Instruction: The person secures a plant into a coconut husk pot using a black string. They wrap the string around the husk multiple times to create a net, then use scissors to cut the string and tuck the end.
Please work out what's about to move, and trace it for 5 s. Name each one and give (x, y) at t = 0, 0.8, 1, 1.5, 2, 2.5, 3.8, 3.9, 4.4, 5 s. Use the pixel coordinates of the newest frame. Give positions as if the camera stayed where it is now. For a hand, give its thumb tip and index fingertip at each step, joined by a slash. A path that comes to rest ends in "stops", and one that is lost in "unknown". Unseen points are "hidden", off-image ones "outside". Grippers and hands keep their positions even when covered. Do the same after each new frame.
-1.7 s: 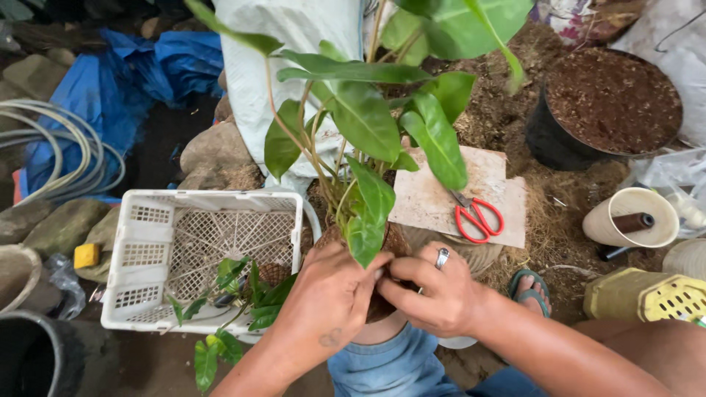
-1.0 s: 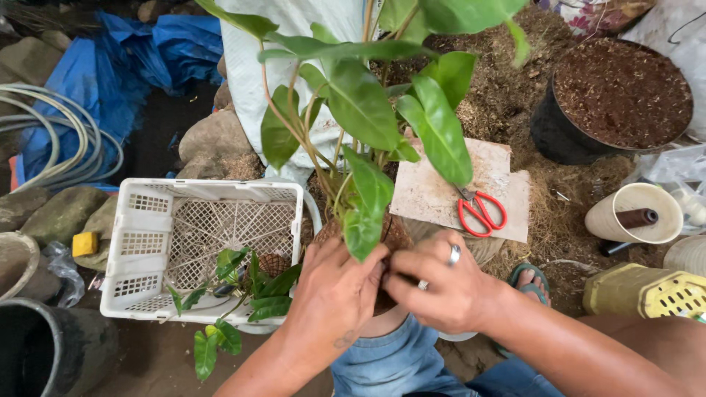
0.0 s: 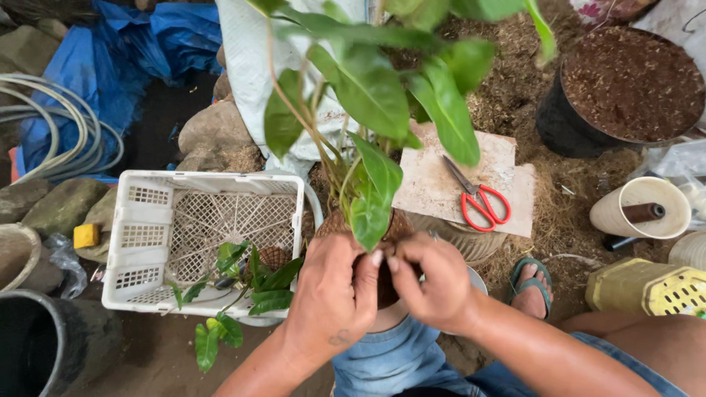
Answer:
black string: (385, 258) (387, 253) (385, 251) (384, 242) (383, 245) (386, 244) hidden hidden hidden hidden
left hand: (375, 258)/(367, 251) (380, 262)/(378, 256) (373, 261)/(373, 250) (368, 260)/(371, 254) (363, 262)/(360, 260) (367, 267)/(362, 271) (367, 275)/(370, 278) (367, 278)/(370, 280) (367, 274)/(369, 278) (366, 269)/(361, 274)
right hand: (391, 260)/(398, 255) (397, 253)/(389, 256) (400, 250)/(396, 246) (402, 232)/(407, 235) (401, 230)/(407, 233) (398, 223)/(404, 227) (421, 160)/(420, 180) (416, 172)/(409, 176) (425, 156)/(424, 182) (403, 258)/(402, 250)

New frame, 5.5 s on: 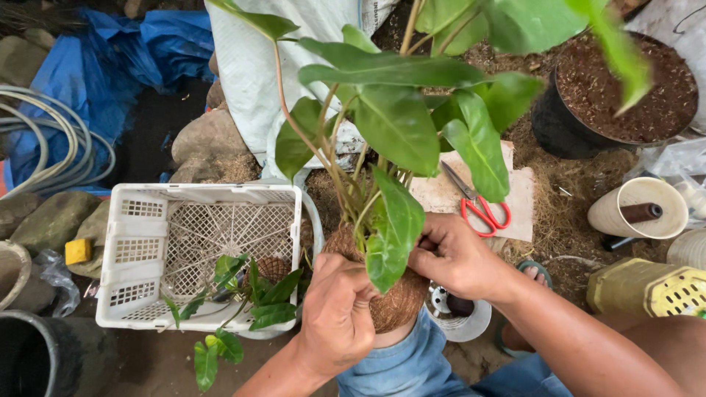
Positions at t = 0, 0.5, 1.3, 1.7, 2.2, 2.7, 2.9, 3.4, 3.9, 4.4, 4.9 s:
leafy plant in round coconut husk pot: (386, 291) (389, 280) (377, 275) (376, 274) (389, 271) (386, 267) (386, 266) (383, 263) (380, 261) (385, 259) (499, 199)
black string: hidden (386, 257) hidden hidden (389, 240) (388, 237) (386, 236) (385, 229) (380, 237) (389, 226) (513, 198)
left hand: (368, 282)/(376, 277) (369, 268)/(369, 270) (369, 272)/(386, 253) (380, 278)/(389, 259) (382, 254)/(382, 240) (374, 244)/(374, 232) (373, 249)/(375, 236) (370, 246)/(368, 241) (355, 265)/(353, 261) (357, 234)/(362, 212) (349, 254)/(348, 229)
right hand: (408, 256)/(395, 252) (402, 253)/(400, 240) (403, 303)/(384, 282) (411, 311)/(390, 286) (400, 239)/(404, 228) (399, 236)/(393, 240) (400, 230)/(394, 234) (405, 224)/(400, 214) (411, 206)/(407, 183) (400, 230)/(393, 192) (556, 185)/(511, 163)

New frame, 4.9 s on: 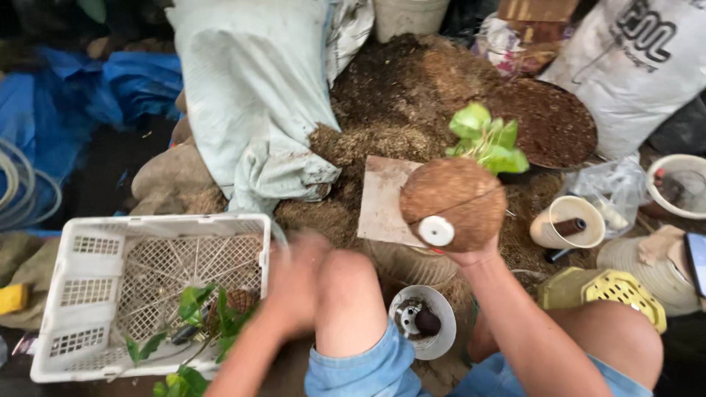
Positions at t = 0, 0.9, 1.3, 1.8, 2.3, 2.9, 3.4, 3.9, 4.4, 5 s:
leafy plant in round coconut husk pot: (452, 204) (470, 224) (452, 227) (450, 231) (434, 240) (404, 231) (338, 250) (339, 251) (328, 256) (336, 262)
black string: (463, 203) (488, 236) (470, 233) (473, 238) (449, 240) (397, 221) (335, 225) (348, 238) (332, 251) (345, 258)
left hand: (323, 263)/(320, 240) (445, 275)/(438, 209) (419, 248)/(418, 210) (421, 259)/(414, 213) (416, 253)/(398, 203) (380, 237)/(360, 191) (313, 241)/(297, 200) (326, 225)/(315, 196) (315, 224)/(313, 210) (328, 226)/(327, 213)
right hand: (495, 189)/(459, 173) (479, 207)/(448, 192) (467, 207)/(441, 197) (462, 204)/(435, 196) (471, 204)/(431, 205) (435, 202)/(420, 192) (350, 247)/(358, 194) (359, 286)/(380, 215) (364, 284)/(372, 237) (416, 300)/(414, 299)

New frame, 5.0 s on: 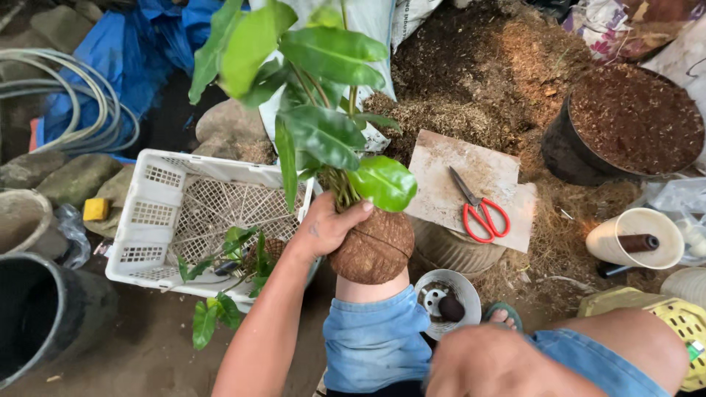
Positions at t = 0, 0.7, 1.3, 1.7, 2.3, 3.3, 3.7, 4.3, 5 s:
leafy plant in round coconut husk pot: (371, 244) (374, 249) (374, 247) (366, 242) (387, 229) (396, 232) (406, 233) (402, 235) (390, 240)
black string: (381, 241) (431, 257) (415, 268) (387, 253) (402, 242) (433, 267) (526, 304) (430, 272) (399, 266)
left hand: (369, 206)/(370, 192) (362, 219)/(368, 207) (351, 218)/(364, 207) (339, 212)/(350, 200) (355, 209)/(339, 203) (397, 277)/(409, 225) (413, 279)/(417, 215) (401, 282)/(408, 223) (385, 281)/(382, 224)
right hand: (447, 299)/(445, 297) (481, 271)/(494, 287) (442, 279)/(461, 297) (413, 258)/(406, 250) (427, 246)/(430, 223) (461, 278)/(477, 289) (482, 330)/(497, 335) (457, 276)/(459, 282) (414, 258)/(403, 238)

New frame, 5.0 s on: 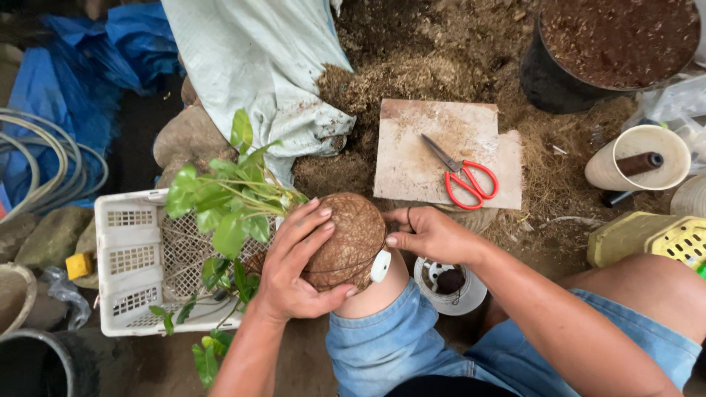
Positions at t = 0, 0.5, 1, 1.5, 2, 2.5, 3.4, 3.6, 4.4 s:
leafy plant in round coconut husk pot: (344, 240) (352, 236) (353, 246) (355, 248) (354, 256) (335, 252) (336, 260) (336, 261) (347, 262)
black string: (375, 251) (385, 244) (408, 250) (392, 232) (379, 235) (336, 243) (350, 233) (349, 234) (359, 235)
left hand: (351, 283)/(329, 227) (373, 290)/(338, 212) (372, 290)/(353, 225) (366, 297)/(346, 233) (329, 303)/(311, 242) (350, 295)/(294, 216) (351, 292)/(305, 222) (351, 296)/(306, 224) (274, 267)/(312, 235)
right hand: (387, 241)/(375, 220) (391, 250)/(392, 205) (432, 256)/(444, 249) (420, 213)/(422, 210) (389, 224)/(404, 229) (348, 247)/(376, 247) (374, 220)/(378, 214) (371, 222)/(373, 215) (373, 215)/(385, 216)

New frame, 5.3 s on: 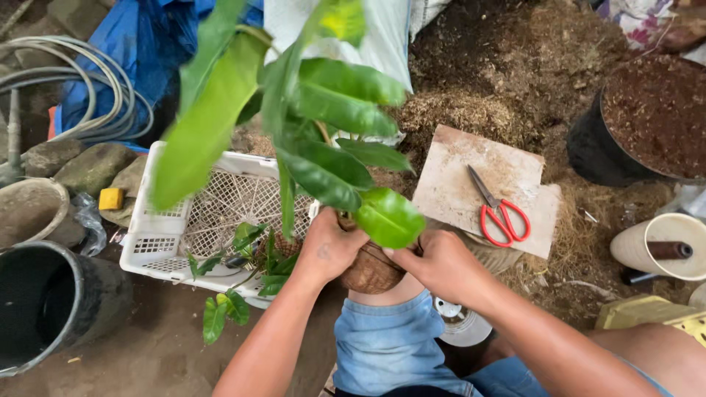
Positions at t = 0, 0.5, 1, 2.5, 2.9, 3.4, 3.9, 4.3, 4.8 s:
leafy plant in round coconut husk pot: (370, 262) (373, 248) (363, 247) (381, 245) (380, 250) (379, 250) (377, 246) (390, 231) (395, 238)
black string: (377, 256) (415, 260) (386, 256) (422, 284) (417, 301) (400, 284) (398, 270) (422, 250) (428, 286)
left hand: (371, 224)/(362, 210) (363, 239)/(363, 216) (352, 223)/(353, 203) (363, 234)/(370, 215) (357, 235)/(367, 219) (348, 234)/(362, 220) (352, 240)/(356, 215) (400, 268)/(376, 201) (408, 279)/(406, 211)
right hand: (392, 251)/(411, 263) (441, 270)/(462, 285) (409, 261)/(426, 280) (442, 299)/(459, 317) (437, 319)/(450, 336) (412, 288)/(420, 307) (406, 270)/(397, 245) (424, 254)/(419, 220) (448, 303)/(462, 304)

